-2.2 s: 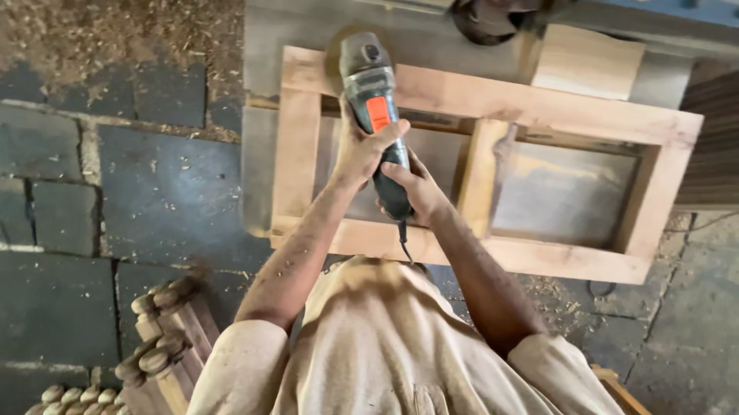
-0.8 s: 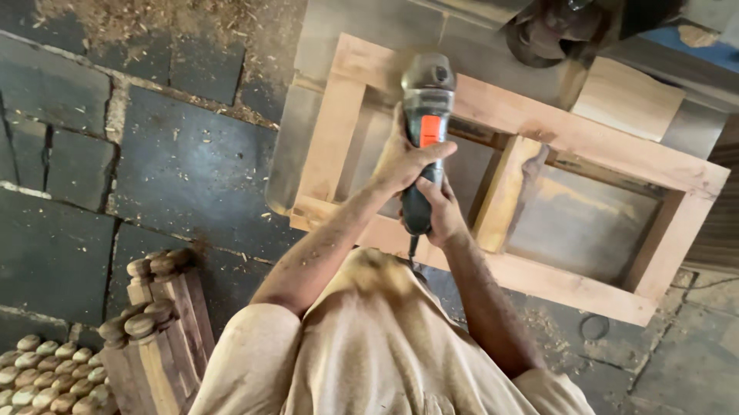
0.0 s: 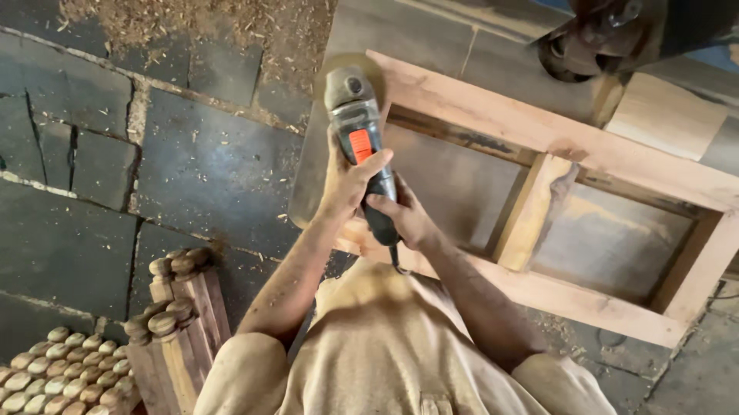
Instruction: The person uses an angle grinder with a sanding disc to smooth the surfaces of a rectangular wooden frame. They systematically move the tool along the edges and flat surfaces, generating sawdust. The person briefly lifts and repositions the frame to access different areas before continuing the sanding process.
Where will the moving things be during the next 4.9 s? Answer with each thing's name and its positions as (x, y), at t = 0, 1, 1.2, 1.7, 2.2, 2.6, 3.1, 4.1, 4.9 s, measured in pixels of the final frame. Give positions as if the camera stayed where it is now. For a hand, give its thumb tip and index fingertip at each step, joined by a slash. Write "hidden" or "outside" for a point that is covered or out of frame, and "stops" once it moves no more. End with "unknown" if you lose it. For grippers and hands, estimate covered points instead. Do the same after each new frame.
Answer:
angle grinder with orange switch: (361, 145) (402, 170) (414, 185) (434, 227) (485, 292) (476, 206) (485, 108) (522, 141) (532, 276)
left hand: (391, 152)/(359, 116) (432, 179)/(388, 144) (442, 195)/(396, 162) (466, 236)/(418, 207) (523, 302)/(461, 268) (515, 213)/(462, 182) (519, 113)/(460, 78) (557, 153)/(479, 120) (571, 292)/(496, 258)
right hand: (373, 197)/(375, 173) (418, 219)/(413, 198) (431, 235)/(424, 211) (457, 271)/(443, 246) (517, 331)/(493, 287) (500, 250)/(485, 222) (498, 164)/(484, 154) (537, 195)/(519, 184) (562, 323)/(537, 301)

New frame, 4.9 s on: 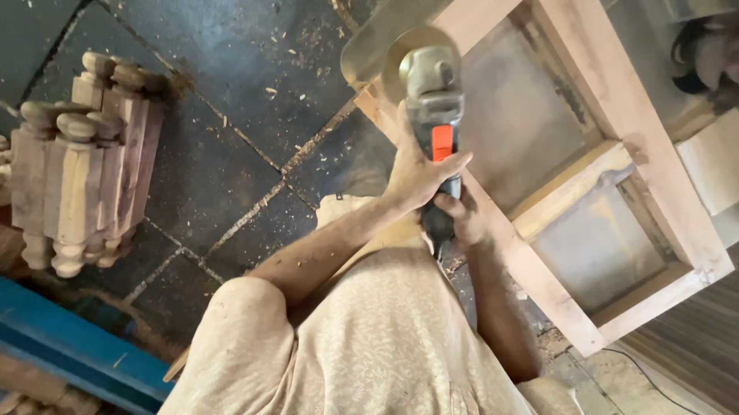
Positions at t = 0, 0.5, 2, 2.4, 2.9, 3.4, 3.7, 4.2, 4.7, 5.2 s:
angle grinder with orange switch: (439, 138) (434, 220) (489, 249) (443, 174) (518, 242) (553, 285) (581, 322) (619, 339) (583, 306) (619, 340)
left hand: (466, 155)/(417, 98) (461, 239)/(420, 186) (508, 282)/(489, 209) (466, 204)/(444, 145) (536, 269)/(522, 202) (565, 316)/(564, 257) (593, 351)/(600, 294) (630, 370)/(636, 323) (597, 341)/(604, 312) (624, 365)/(628, 319)
right hand: (440, 199)/(428, 183) (433, 272)/(432, 237) (460, 287)/(454, 267) (422, 227)/(427, 202) (494, 280)/(490, 257) (525, 322)/(521, 298) (551, 349)/(545, 325) (583, 352)/(578, 336) (546, 324)/(543, 308) (592, 352)/(585, 335)

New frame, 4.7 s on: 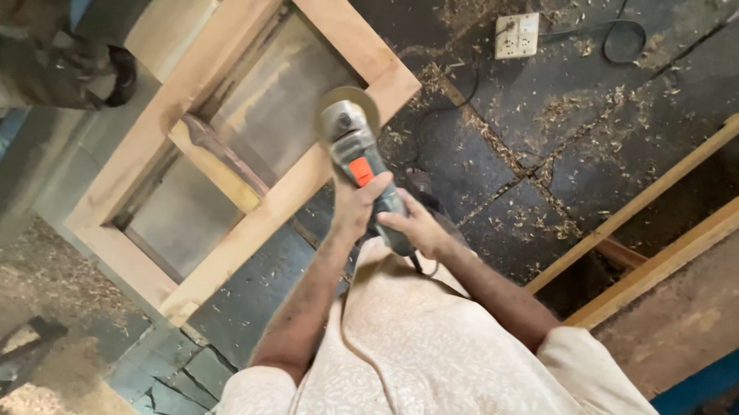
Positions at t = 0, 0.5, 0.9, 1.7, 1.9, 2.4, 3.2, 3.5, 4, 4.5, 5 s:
angle grinder with orange switch: (361, 171) (434, 86) (423, 98) (338, 198) (288, 246) (258, 285) (459, 120) (433, 94) (390, 136) (302, 205) (227, 292)
left hand: (392, 173)/(367, 146) (457, 98)/(412, 62) (448, 105)/(402, 69) (350, 211)/(301, 184) (295, 259)/(250, 243) (273, 281)/(234, 276) (483, 134)/(420, 89) (456, 99)/(400, 64) (413, 144)/(352, 118) (310, 212)/(270, 194) (225, 299)/(205, 289)
right hand: (384, 213)/(382, 193) (439, 140)/(433, 124) (437, 146)/(426, 139) (375, 228)/(366, 224) (333, 267)/(324, 254) (309, 310)/(304, 277) (464, 182)/(453, 166) (451, 147)/(438, 145) (420, 186)/(410, 190) (346, 237)/(343, 231) (274, 309)/(273, 288)

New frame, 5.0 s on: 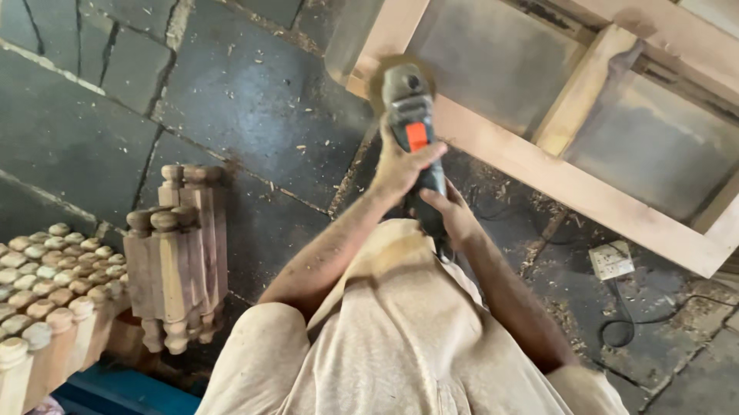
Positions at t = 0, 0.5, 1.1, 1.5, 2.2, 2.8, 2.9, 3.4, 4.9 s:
angle grinder with orange switch: (416, 136) (435, 173) (514, 198) (554, 206) (601, 224) (616, 237) (577, 216) (593, 134) (527, 208)
left hand: (440, 145)/(403, 109) (461, 185)/(416, 141) (545, 216)/(484, 166) (587, 225)/(532, 168) (640, 248)/(579, 182) (647, 269)/(618, 199) (614, 243)/(573, 177) (625, 153)/(560, 92) (568, 220)/(505, 171)
right hand: (423, 192)/(420, 175) (445, 229)/(442, 207) (522, 254)/(507, 240) (554, 259)/(537, 243) (591, 277)/(572, 264) (585, 287)/(564, 271) (558, 272)/(542, 252) (580, 195)/(559, 180) (542, 265)/(528, 233)

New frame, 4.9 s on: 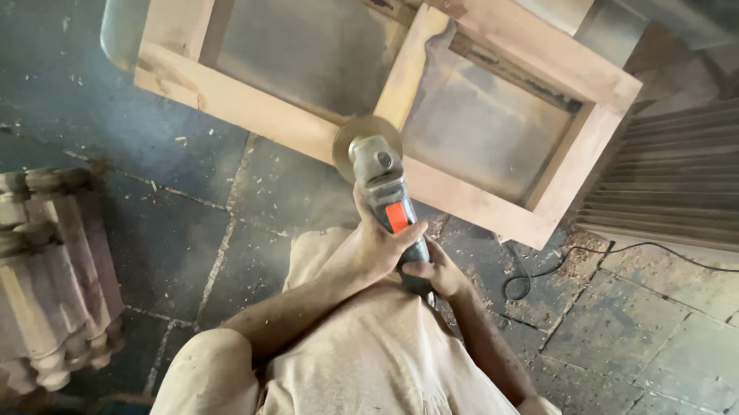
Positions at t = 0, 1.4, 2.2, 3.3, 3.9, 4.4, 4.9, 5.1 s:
angle grinder with orange switch: (393, 212) (439, 202) (313, 142) (355, 228) (482, 261) (508, 249) (562, 195) (587, 173)
left hand: (422, 224)/(368, 175) (462, 221)/(392, 177) (336, 151)/(269, 123) (379, 250)/(328, 197) (497, 288)/(474, 221) (518, 275)/(516, 215) (580, 219)/(589, 170) (598, 198)/(603, 138)
right hand: (408, 268)/(401, 235) (452, 261)/(438, 236) (336, 199)/(330, 187) (365, 285)/(363, 251) (459, 301)/(451, 285) (474, 278)/(462, 268) (522, 226)/(508, 217) (545, 205)/(527, 197)

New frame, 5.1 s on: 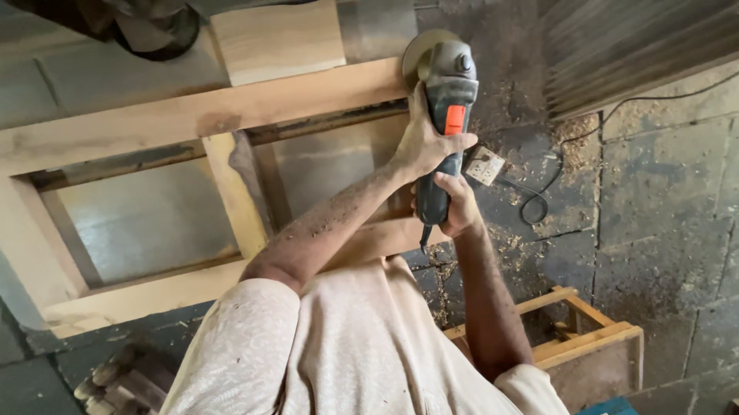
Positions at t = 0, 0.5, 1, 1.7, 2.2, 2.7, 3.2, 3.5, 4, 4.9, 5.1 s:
angle grinder with orange switch: (449, 120) (404, 141) (460, 155) (457, 259) (457, 140) (462, 158) (455, 196) (449, 238) (456, 258) (443, 156) (440, 180)
left hand: (473, 141)/(434, 79) (432, 155)/(389, 100) (485, 176)/(443, 111) (482, 277)/(437, 211) (483, 153)/(463, 96) (485, 180)/(441, 110) (474, 219)/(431, 155) (468, 256)/(429, 191) (474, 283)/(435, 212) (459, 169)/(414, 107) (457, 196)/(410, 136)
right hand: (438, 178)/(423, 176) (405, 199)/(397, 187) (448, 209)/(435, 202) (449, 301)/(435, 284) (447, 195)/(434, 189) (448, 212)/(433, 204) (443, 246)/(429, 238) (437, 282)/(425, 272) (442, 304)/(430, 283) (429, 213)/(417, 207) (429, 234)/(419, 228)

